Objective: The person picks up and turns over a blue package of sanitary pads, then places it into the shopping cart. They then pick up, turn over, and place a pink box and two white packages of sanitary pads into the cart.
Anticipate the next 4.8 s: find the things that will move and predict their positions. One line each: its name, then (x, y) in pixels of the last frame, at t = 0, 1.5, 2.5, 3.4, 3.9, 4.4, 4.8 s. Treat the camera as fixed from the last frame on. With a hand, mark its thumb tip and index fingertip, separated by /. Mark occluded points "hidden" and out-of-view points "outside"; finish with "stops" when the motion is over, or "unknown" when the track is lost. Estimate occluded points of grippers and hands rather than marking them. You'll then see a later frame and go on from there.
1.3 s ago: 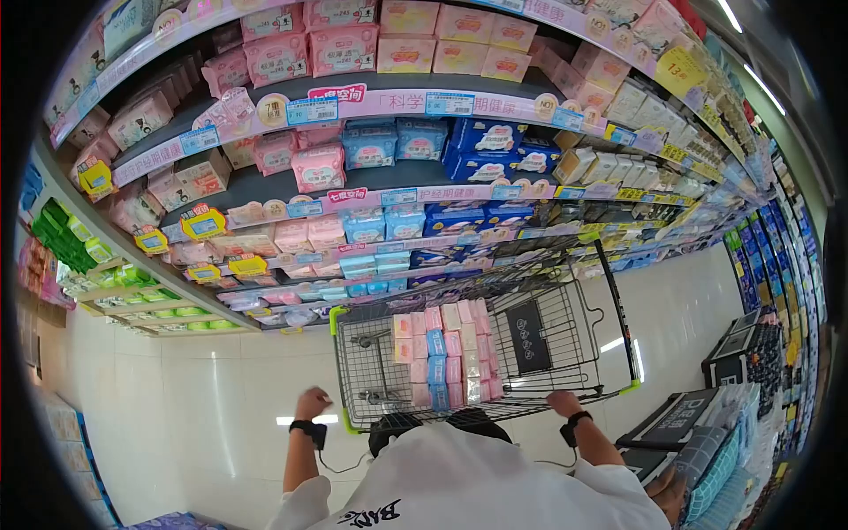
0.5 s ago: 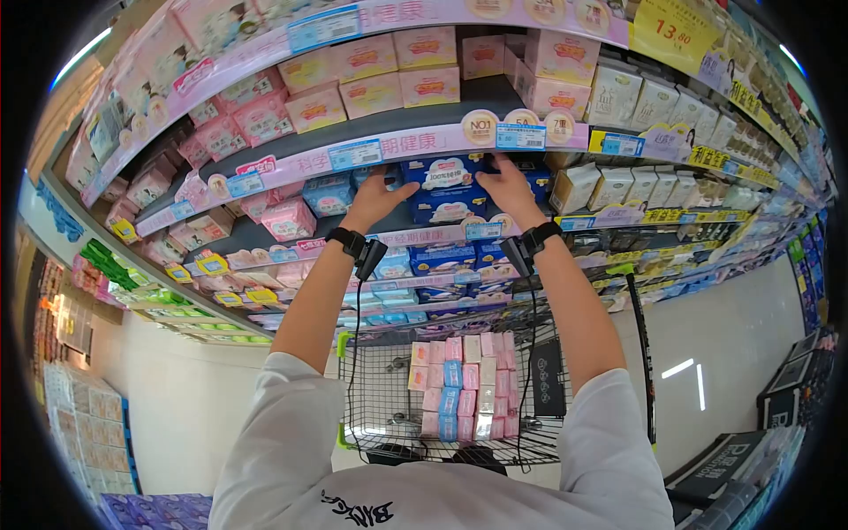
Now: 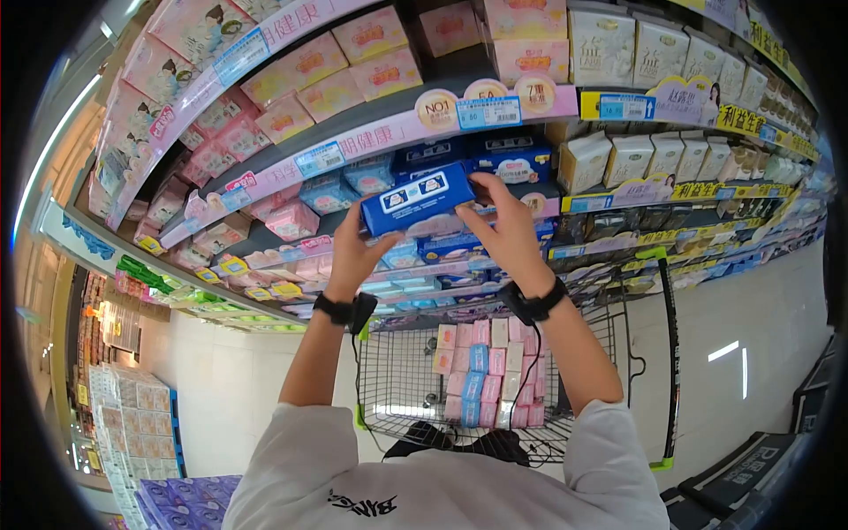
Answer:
dark blue sanitary pad package: (417, 199) (251, 462) (385, 468) (460, 477) (437, 482) (425, 495) (439, 497)
left hand: (399, 234)/(380, 198) (264, 495)/(251, 489) (330, 458)/(339, 439) (399, 467)/(412, 457) (395, 497)/(407, 462) (399, 493)/(378, 464) (406, 508)/(402, 524)
right hand: (462, 211)/(473, 177) (249, 437)/(245, 418) (449, 513)/(452, 496) (525, 502)/(522, 483) (493, 496)/(497, 483) (469, 518)/(478, 496) (496, 483)/(494, 485)

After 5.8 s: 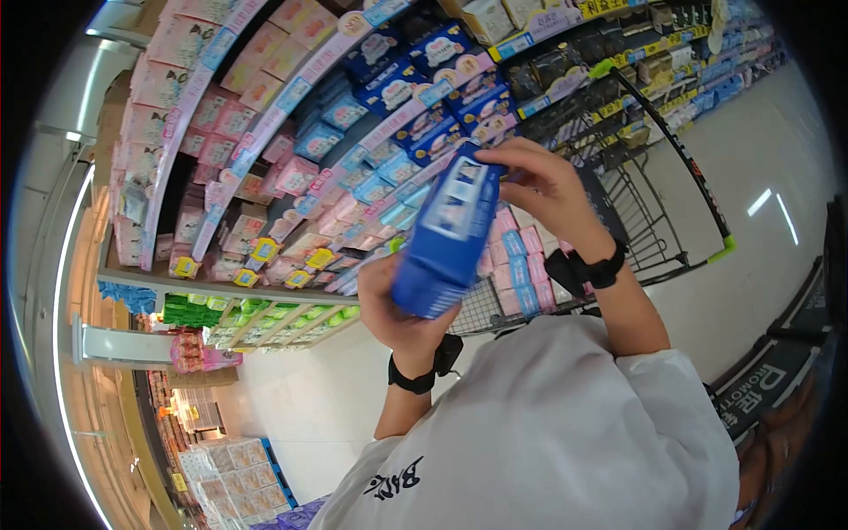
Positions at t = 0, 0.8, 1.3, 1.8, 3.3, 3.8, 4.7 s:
dark blue sanitary pad package: (449, 231) (431, 212) (461, 237) (449, 235) (333, 279) (319, 285) (323, 291)
left hand: (451, 287)/(399, 261) (427, 265)/(352, 226) (454, 281)/(436, 277) (397, 255)/(384, 226) (317, 289)/(338, 290) (303, 303)/(301, 279) (306, 322)/(301, 318)
right hand: (504, 193)/(479, 155) (512, 199)/(502, 137) (528, 212)/(529, 169) (478, 229)/(469, 170) (341, 278)/(346, 258) (346, 274)/(351, 261) (351, 267)/(343, 254)

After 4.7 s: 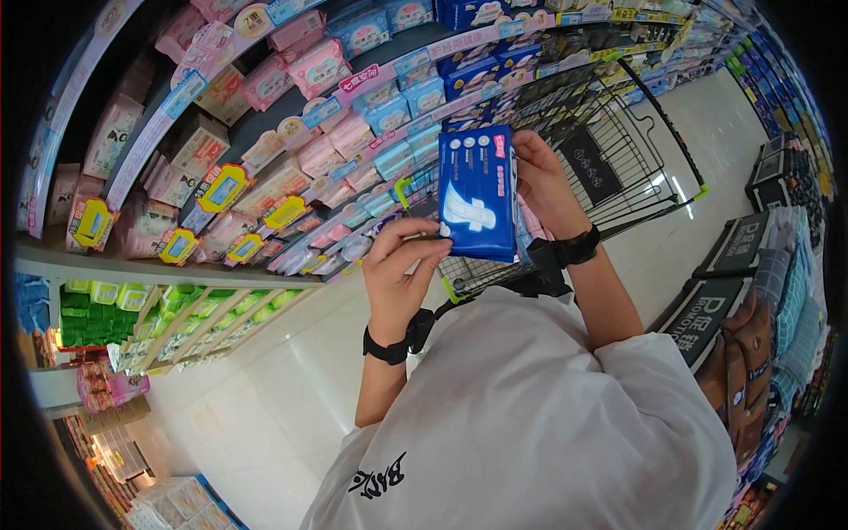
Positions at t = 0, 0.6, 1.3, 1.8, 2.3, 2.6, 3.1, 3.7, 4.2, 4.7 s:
dark blue sanitary pad package: (478, 193) (494, 187) (457, 142) (454, 103) (462, 63) (460, 83) (427, 133) (367, 232) (335, 209) (342, 196)
dark blue sanitary pad package: (472, 11) (472, 11) (472, 11) (472, 11) (468, 9) (465, 8) (509, 90) (376, 189) (471, 180) (491, 190)
left hand: (445, 250)/(445, 242) (465, 249)/(465, 241) (391, 143)/(412, 135) (454, 113)/(441, 108) (469, 69)/(442, 68) (465, 90)/(445, 87) (436, 141)/(411, 133) (360, 230)/(355, 220) (338, 225)/(317, 215) (340, 221)/(325, 203)
right hand: (511, 164)/(509, 143) (521, 155)/(521, 138) (503, 154)/(497, 136) (504, 89)/(494, 78) (494, 8)/outside (492, 10)/outside (530, 69)/(500, 55) (412, 198)/(409, 144) (510, 201)/(524, 152) (537, 205)/(554, 159)

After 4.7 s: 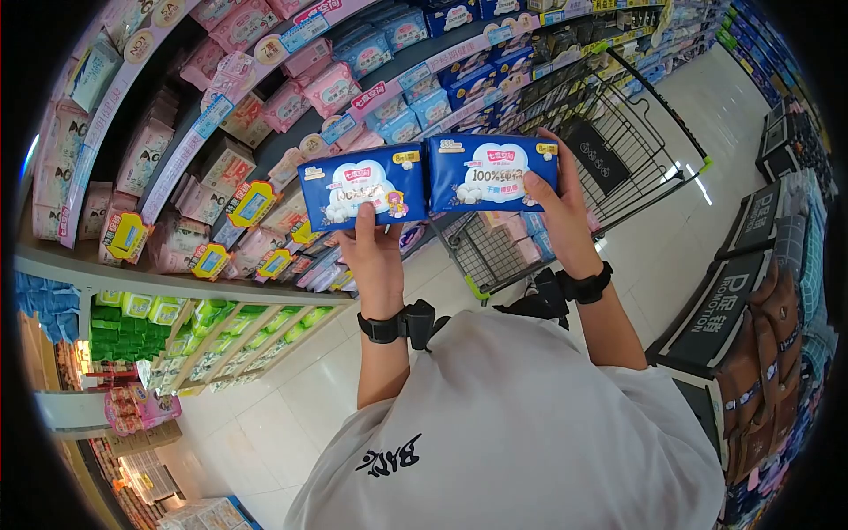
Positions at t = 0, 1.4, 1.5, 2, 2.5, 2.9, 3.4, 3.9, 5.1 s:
dark blue sanitary pad package: (363, 187) (354, 198) (365, 196) (366, 201) (364, 204) (387, 204) (424, 219) (419, 221) (421, 200)
dark blue sanitary pad package: (493, 174) (479, 202) (476, 200) (467, 204) (473, 206) (475, 216) (500, 233) (514, 210) (493, 255)
left hand: (363, 206)/(349, 195) (355, 219)/(347, 198) (363, 212)/(356, 199) (367, 214)/(361, 209) (366, 220)/(351, 206) (384, 216)/(383, 212) (421, 226)/(417, 222) (413, 228)/(413, 225) (432, 219)/(405, 204)
right hand: (529, 172)/(541, 135) (509, 209)/(516, 155) (506, 205)/(511, 162) (521, 182)/(503, 172) (521, 187)/(502, 172) (531, 190)/(501, 162) (502, 195)/(497, 195) (538, 198)/(526, 167) (506, 241)/(492, 214)

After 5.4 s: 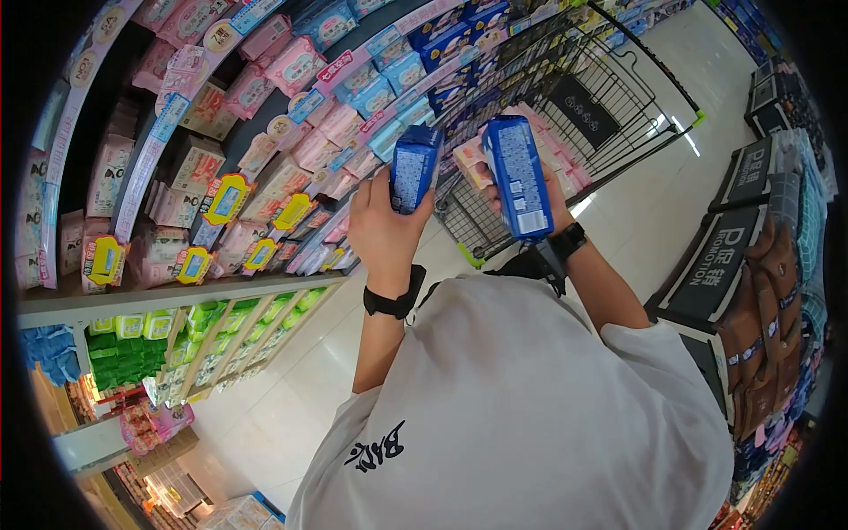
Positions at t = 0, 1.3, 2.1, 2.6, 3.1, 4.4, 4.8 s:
dark blue sanitary pad package: (415, 168) (473, 178) (463, 179) (456, 171) (463, 168) stops
dark blue sanitary pad package: (517, 178) (518, 184) (496, 216) (495, 221) (500, 225) (496, 207) (496, 207)
left hand: (426, 193)/(389, 169) (470, 173)/(465, 178) (461, 171)/(458, 177) (459, 174)/(462, 185) (503, 211)/(501, 212) (484, 252)/(456, 238) (487, 245)/(457, 235)
right hand: (530, 163)/(486, 156) (506, 167)/(522, 148) (489, 199)/(499, 188) (499, 209)/(504, 214) (514, 218)/(519, 223) (584, 201)/(583, 194) (596, 190)/(591, 185)

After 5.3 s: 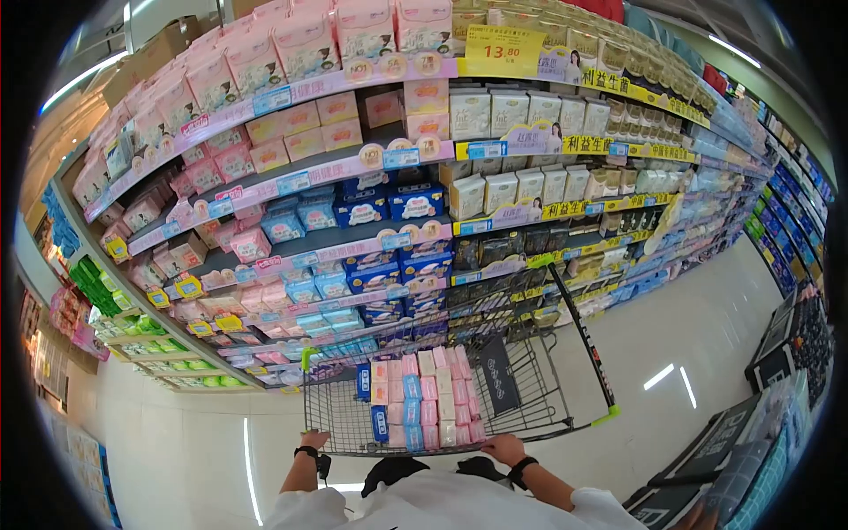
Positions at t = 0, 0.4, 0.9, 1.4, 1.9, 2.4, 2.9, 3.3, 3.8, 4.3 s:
pink and yellow box: (427, 98) (427, 98) (427, 97) (416, 105) (448, 274) (440, 436) (352, 444) (310, 417) (311, 401) (309, 400)
left hand: (330, 434)/(320, 427) (332, 230)/(334, 214) (412, 99)/(401, 93) (400, 113)/(389, 95) (408, 278)/(412, 265) (411, 448)/(411, 435) (323, 458)/(323, 455) (288, 447)/(282, 440) (296, 438)/(284, 412) (275, 422)/(277, 393)
right hand: (482, 450)/(485, 447) (482, 276)/(476, 263) (434, 94)/(443, 87) (430, 97)/(434, 91) (468, 262)/(469, 238) (485, 420)/(473, 406) (388, 439)/(384, 434) (330, 401)/(324, 391) (329, 390)/(325, 368) (334, 394)/(331, 378)

